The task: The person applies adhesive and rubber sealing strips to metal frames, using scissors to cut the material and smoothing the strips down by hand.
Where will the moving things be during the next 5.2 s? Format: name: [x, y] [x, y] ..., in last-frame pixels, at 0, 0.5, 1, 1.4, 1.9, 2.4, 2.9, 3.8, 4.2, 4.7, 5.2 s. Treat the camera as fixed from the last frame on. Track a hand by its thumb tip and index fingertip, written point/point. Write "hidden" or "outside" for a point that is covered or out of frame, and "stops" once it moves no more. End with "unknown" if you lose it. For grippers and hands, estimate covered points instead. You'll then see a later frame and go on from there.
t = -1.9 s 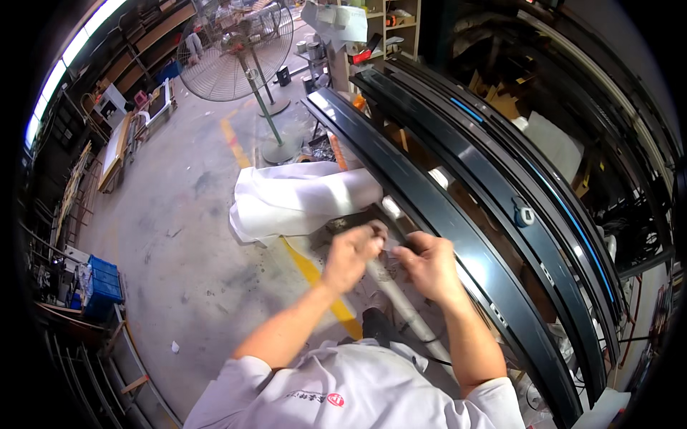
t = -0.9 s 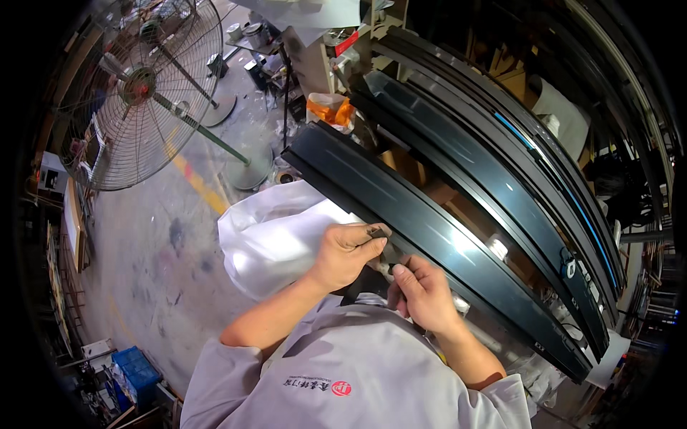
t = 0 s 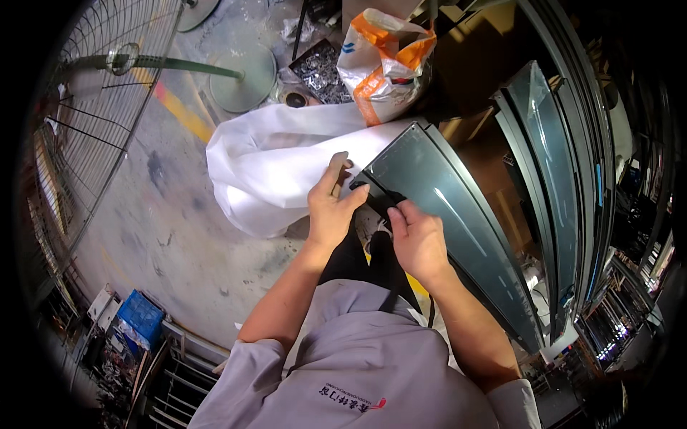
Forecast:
black rubber sealing strip: [382, 196] [391, 203] [386, 202] [382, 198] [383, 194] [384, 191] [395, 197] [433, 228] [432, 230] stops
left hand: [365, 186]/[353, 162] [382, 192]/[381, 187] [380, 185]/[382, 187] [374, 185]/[377, 191] [376, 180]/[373, 191] [383, 184]/[383, 179] [392, 185]/[391, 176] [406, 199]/[401, 179] [411, 209]/[408, 184] [418, 211]/[407, 195] [410, 202]/[403, 193]
right hand: [395, 211]/[400, 217] [401, 211]/[407, 220] [395, 210]/[409, 225] [389, 204]/[408, 223] [392, 200]/[408, 221] [395, 199]/[411, 216] [404, 206]/[418, 225] [449, 255]/[458, 269] [447, 254]/[455, 268] [444, 253]/[452, 268] [447, 252]/[451, 261]

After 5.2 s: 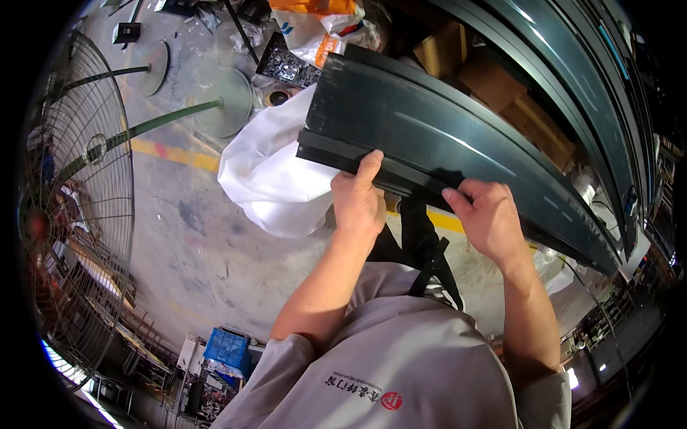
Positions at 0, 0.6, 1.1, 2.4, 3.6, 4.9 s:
black rubber sealing strip: [419, 177] [423, 178] [431, 184] [439, 185] [444, 182] [585, 278]
left hand: [380, 153]/[374, 145] [395, 159]/[385, 148] [411, 172]/[400, 154] [426, 172]/[417, 160] [303, 129]/[312, 118] [567, 240]/[565, 236]
right hand: [450, 193]/[463, 202] [448, 190]/[464, 201] [446, 196]/[466, 208] [454, 194]/[471, 210] [447, 188]/[463, 202] [587, 294]/[587, 291]

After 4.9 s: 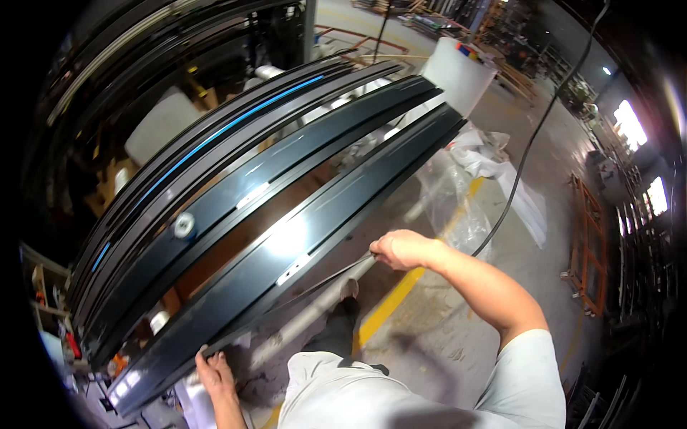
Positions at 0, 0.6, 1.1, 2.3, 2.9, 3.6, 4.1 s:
black rubber sealing strip: [338, 273] [456, 114] [454, 106] [466, 124] [464, 110] [472, 98] [485, 107]
left hand: [198, 352]/[205, 347] [312, 240]/[320, 238] [346, 225]/[350, 223] [428, 152]/[424, 151] [431, 145]/[429, 144] stops
right hand: [380, 261]/[380, 256] [461, 134]/[466, 139] [464, 117]/[463, 117] [453, 119]/[454, 118] [458, 125]/[459, 125] [457, 135]/[453, 135] [484, 150]/[476, 152]

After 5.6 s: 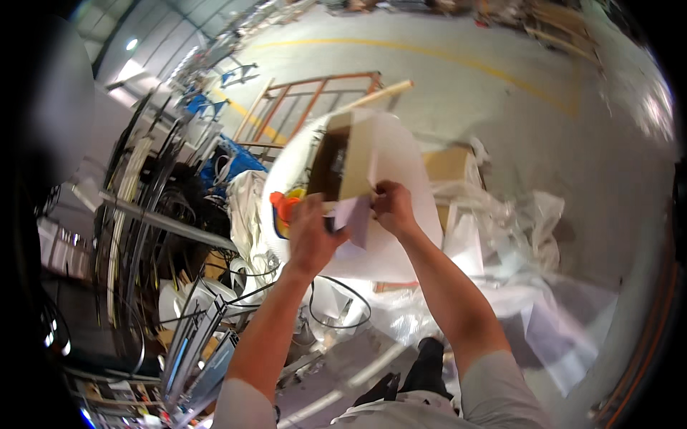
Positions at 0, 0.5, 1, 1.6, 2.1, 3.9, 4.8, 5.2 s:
black rubber sealing strip: hidden hidden hidden hidden outside [250, 421] [257, 415] [289, 404]
yellow-handled scissors: hidden hidden [372, 204] [433, 299] [364, 401] [293, 409] [305, 398] [276, 412]
small open cardboard box: [343, 159] [360, 157] [337, 139] [339, 151] [342, 164] stops
left hand: [343, 228]/[324, 198] [357, 201]/[358, 197] [337, 178]/[331, 170] [367, 192]/[360, 185] outside/[340, 426] [300, 401]/[303, 398] [309, 394]/[315, 391] [286, 407]/[284, 401]
right hand: [377, 199]/[376, 192] [381, 198]/[381, 191] [372, 225]/[379, 220] [447, 320]/[467, 316] [379, 410]/[377, 397] [299, 418]/[309, 410] [319, 413]/[323, 406] outside/[295, 421]

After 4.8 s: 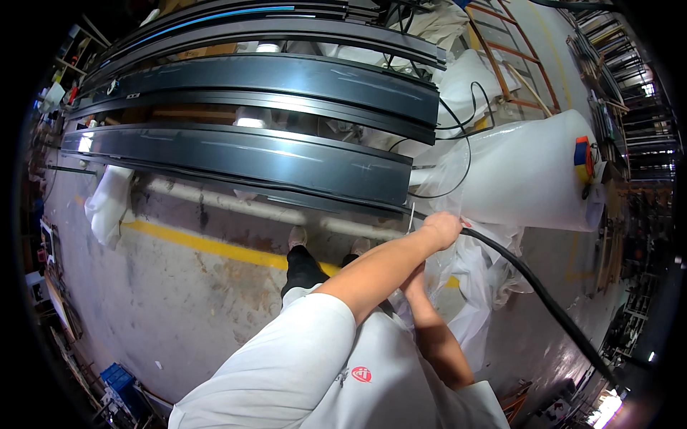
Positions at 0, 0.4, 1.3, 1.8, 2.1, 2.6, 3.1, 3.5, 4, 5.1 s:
black rubber sealing strip: [322, 193] [120, 184] stops
long black rubber sealing strip: hidden [559, 282] [374, 266] outside hidden hidden hidden hidden hidden hidden
yellow-handled scissors: [410, 225] [400, 223] [313, 74] [319, 95] stops
left hand: [448, 234]/[449, 234] [482, 242]/[476, 231] [299, 273]/[328, 243] [276, 235]/[283, 233] [314, 314]/[323, 309] outside [290, 397]/[322, 384] outside/[358, 421] [312, 424]/[323, 422] [250, 415]/[250, 416]
right hand: [400, 253]/[399, 247] [396, 264]/[402, 250] [316, 92]/[330, 85] [431, 293]/[429, 291] unknown

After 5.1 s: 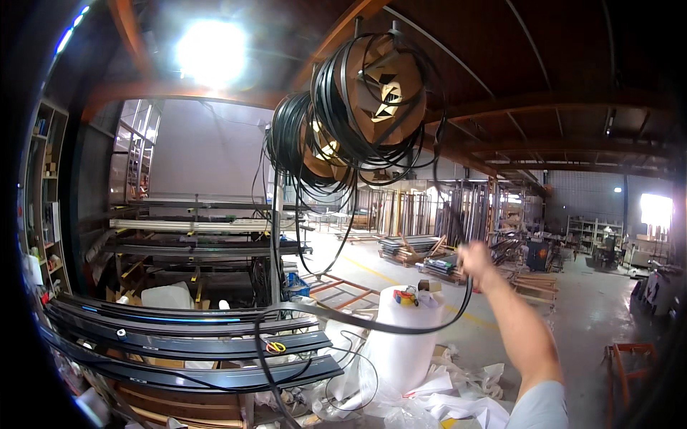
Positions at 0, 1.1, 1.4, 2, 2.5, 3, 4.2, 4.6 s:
long black rubber sealing strip: [445, 325] [425, 184] [431, 341] outside outside [204, 428] [114, 398] [78, 380]
tape measure with wrist strap: [121, 332] [121, 332] [121, 332] [121, 332] [121, 332] [121, 332] [124, 327] [132, 319]
right hand: [460, 248]/[460, 255] [456, 96]/[456, 103] [441, 267]/[445, 271] outside outside outside [128, 341]/[132, 330] [138, 329]/[141, 318]

